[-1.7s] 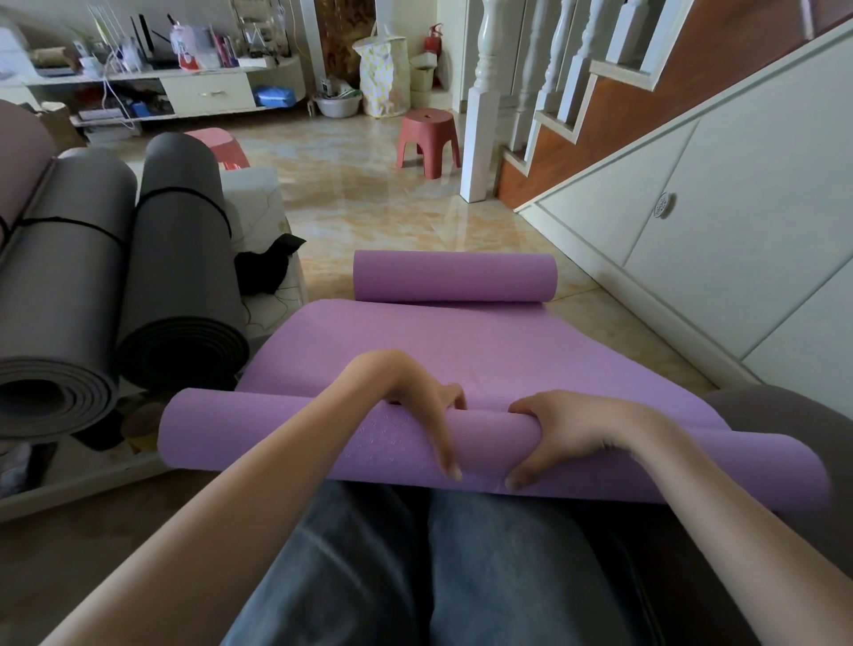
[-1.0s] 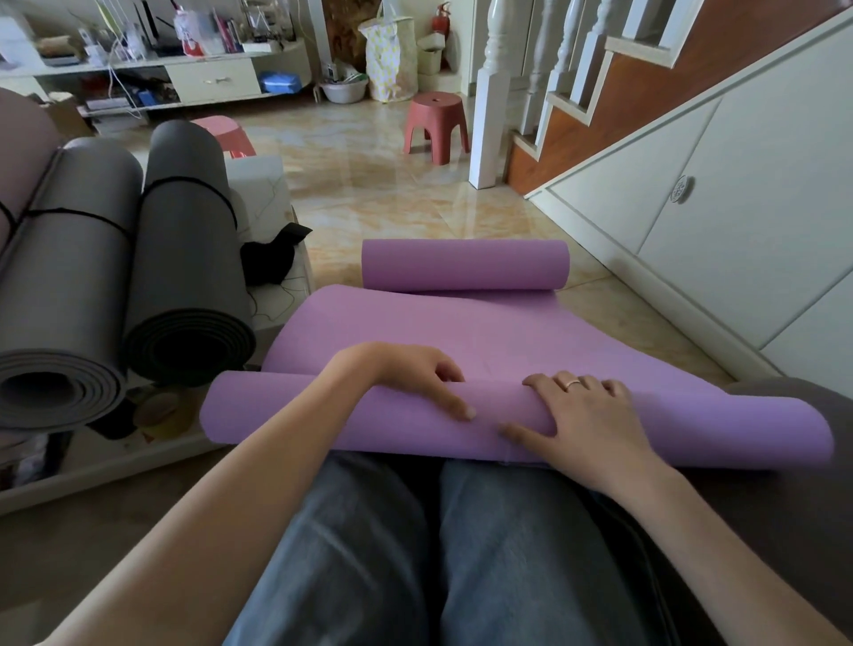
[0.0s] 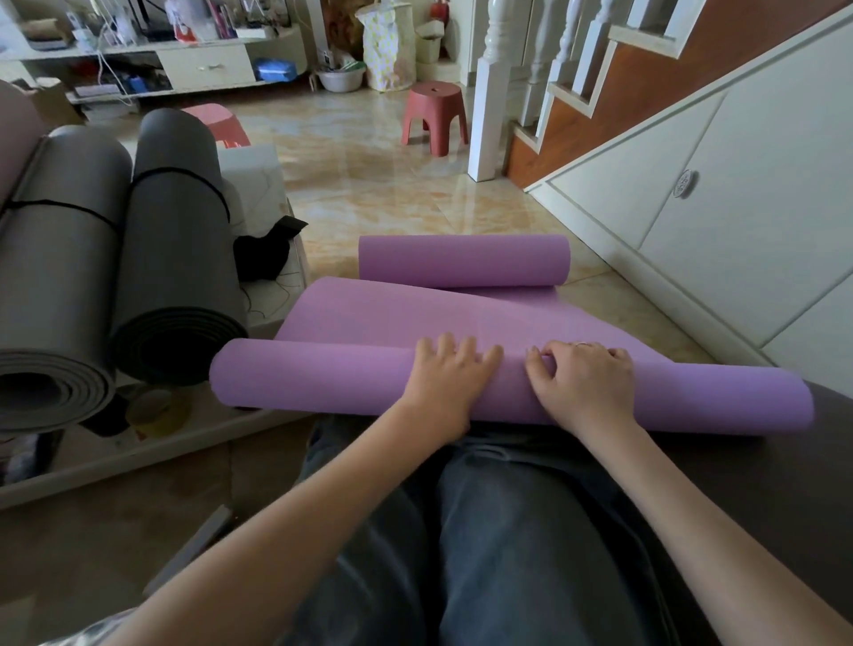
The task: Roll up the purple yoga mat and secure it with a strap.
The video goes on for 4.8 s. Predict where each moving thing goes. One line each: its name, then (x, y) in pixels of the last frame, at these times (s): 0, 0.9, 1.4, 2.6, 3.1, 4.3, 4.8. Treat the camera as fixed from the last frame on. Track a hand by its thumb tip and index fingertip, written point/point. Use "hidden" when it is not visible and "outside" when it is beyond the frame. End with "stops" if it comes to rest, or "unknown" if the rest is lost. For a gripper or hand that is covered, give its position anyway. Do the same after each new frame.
purple yoga mat: (509, 376) (511, 367) (522, 420) (509, 397) (505, 381) (506, 374) (508, 460)
left hand: (456, 414)/(485, 345) (475, 401)/(488, 340) (471, 472)/(492, 410) (478, 448)/(492, 367) (474, 433)/(491, 339) (450, 409)/(478, 335) (435, 508)/(478, 439)
right hand: (532, 351)/(550, 374) (556, 423)/(545, 354) (558, 485)/(547, 410) (531, 386)/(545, 383) (520, 345)/(538, 353) (538, 423)/(526, 350) (553, 530)/(530, 448)

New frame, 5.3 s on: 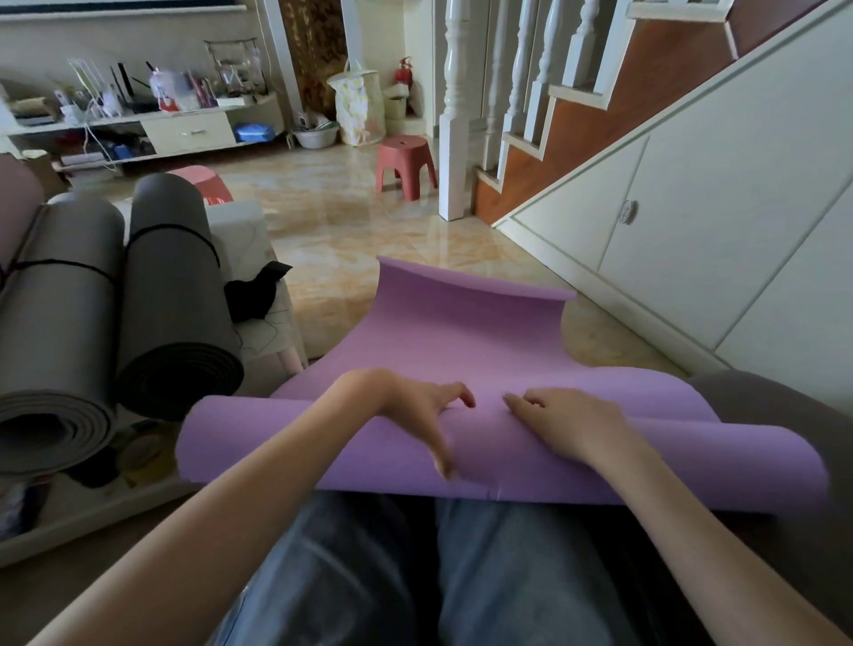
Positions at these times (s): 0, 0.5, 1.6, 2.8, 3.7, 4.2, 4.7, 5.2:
purple yoga mat: (490, 440) (498, 408) (491, 374) (503, 502) (512, 475) (521, 449) (514, 436) (510, 412)
left hand: (454, 474)/(475, 400) (476, 462)/(481, 399) (455, 421)/(477, 335) (451, 532)/(477, 483) (503, 476)/(499, 437) (508, 486)/(511, 411) (517, 456)/(510, 419) (506, 451)/(490, 395)
right hand: (506, 393)/(528, 422) (507, 349)/(523, 378) (505, 423)/(503, 338) (554, 544)/(527, 494) (504, 448)/(500, 384) (504, 389)/(522, 408) (493, 391)/(521, 411) (512, 354)/(537, 376)

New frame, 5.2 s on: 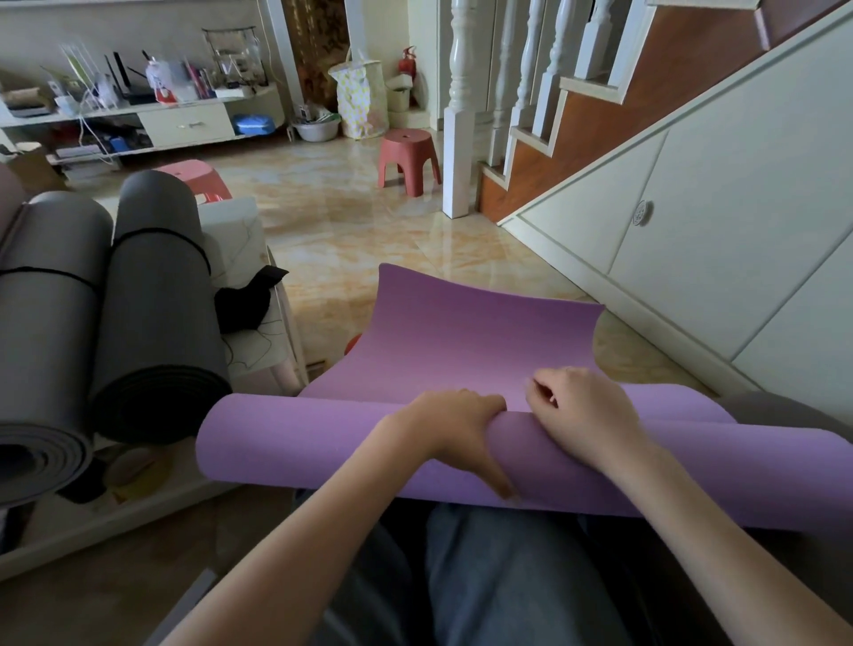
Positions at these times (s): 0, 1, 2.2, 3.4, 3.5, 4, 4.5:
purple yoga mat: (522, 446) (520, 421) (517, 523) (516, 454) (515, 451) (506, 436) (501, 419)
left hand: (518, 493)/(500, 425) (509, 461)/(510, 391) (479, 560)/(497, 489) (505, 423)/(467, 412) (521, 497)/(482, 413) (502, 478)/(489, 407) (459, 472)/(466, 385)
right hand: (524, 380)/(553, 405) (529, 481)/(521, 368) (547, 591)/(508, 476) (523, 396)/(530, 405) (521, 397)/(528, 411) (528, 414)/(558, 417) (516, 366)/(539, 375)

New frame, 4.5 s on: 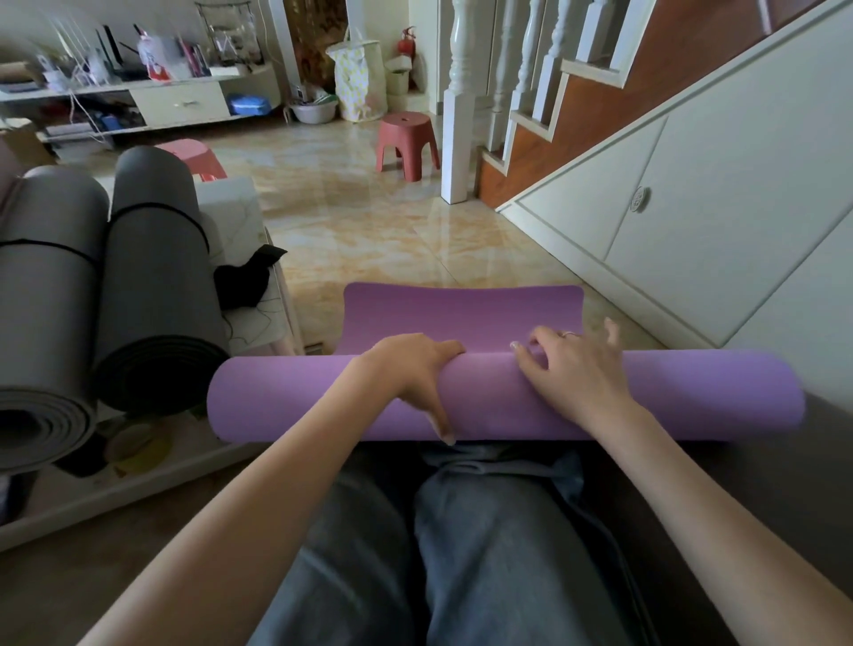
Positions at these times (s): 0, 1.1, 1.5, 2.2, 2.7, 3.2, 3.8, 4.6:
purple yoga mat: (496, 392) (503, 471) (505, 481) (512, 447) (492, 423) (477, 399) (494, 401) (499, 452)
left hand: (455, 441)/(463, 360) (447, 513)/(468, 430) (453, 495)/(461, 446) (474, 462)/(478, 404) (470, 457)/(468, 372) (467, 438)/(458, 367) (432, 452)/(447, 355) (445, 471)/(454, 429)
right hand: (512, 340)/(534, 351) (547, 503)/(532, 455) (524, 472)/(509, 416) (518, 344)/(540, 365) (485, 391)/(520, 389) (495, 371)/(517, 368) (471, 346)/(511, 361) (465, 384)/(510, 405)

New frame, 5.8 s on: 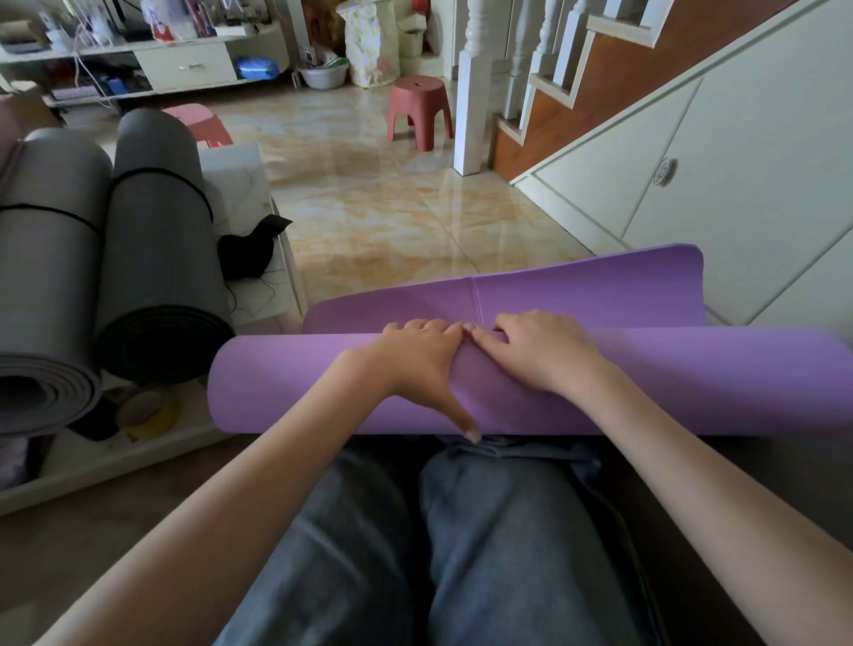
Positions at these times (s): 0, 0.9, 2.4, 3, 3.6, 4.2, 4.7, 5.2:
purple yoga mat: (513, 393) (502, 364) (510, 397) (500, 383) (545, 43) (403, 274) (381, 253) (376, 264)
left hand: (475, 436)/(469, 333) (456, 421)/(478, 298) (549, 384)/(535, 338) (545, 370)/(514, 354) (468, 194)/(452, 61) (417, 334)/(368, 266) (355, 145)/(369, 123) (349, 144)/(364, 120)
right hand: (468, 322)/(508, 348) (510, 422)/(497, 306) (508, 325)/(550, 339) (722, 328)/(837, 392) outside (383, 259)/(434, 182) (372, 213)/(412, 173) (339, 130)/(352, 132)

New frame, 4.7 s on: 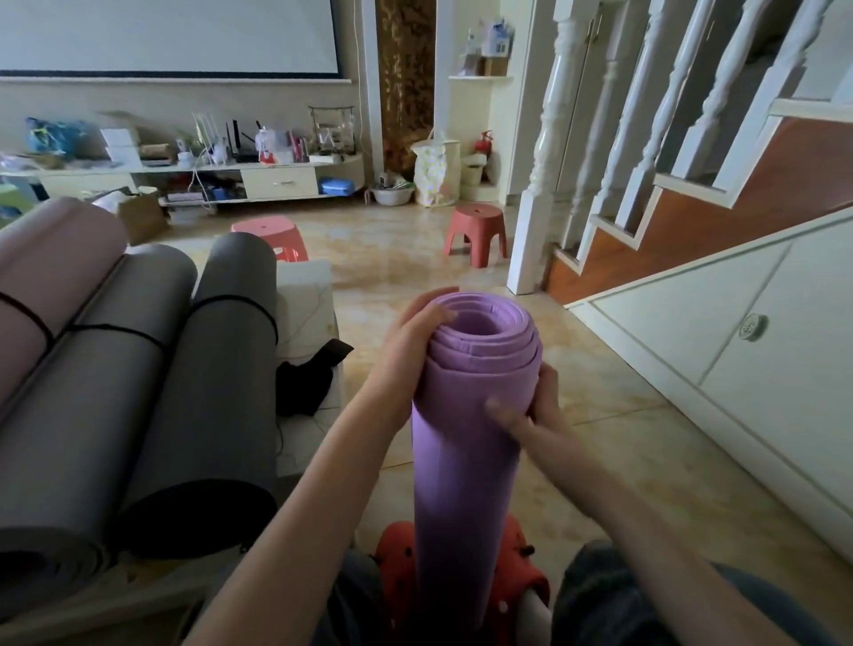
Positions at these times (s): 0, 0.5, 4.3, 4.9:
purple yoga mat: (467, 446) (453, 443) (470, 471) (510, 513)
black fabric strap: (308, 381) (308, 381) (361, 337) (454, 414)
left hand: (450, 319)/(468, 298) (442, 313)/(459, 290) (306, 333)/(319, 344) (458, 350)/(478, 359)
right hand: (465, 403)/(508, 351) (430, 293)/(438, 288) (517, 328)/(498, 336) (438, 335)/(432, 338)

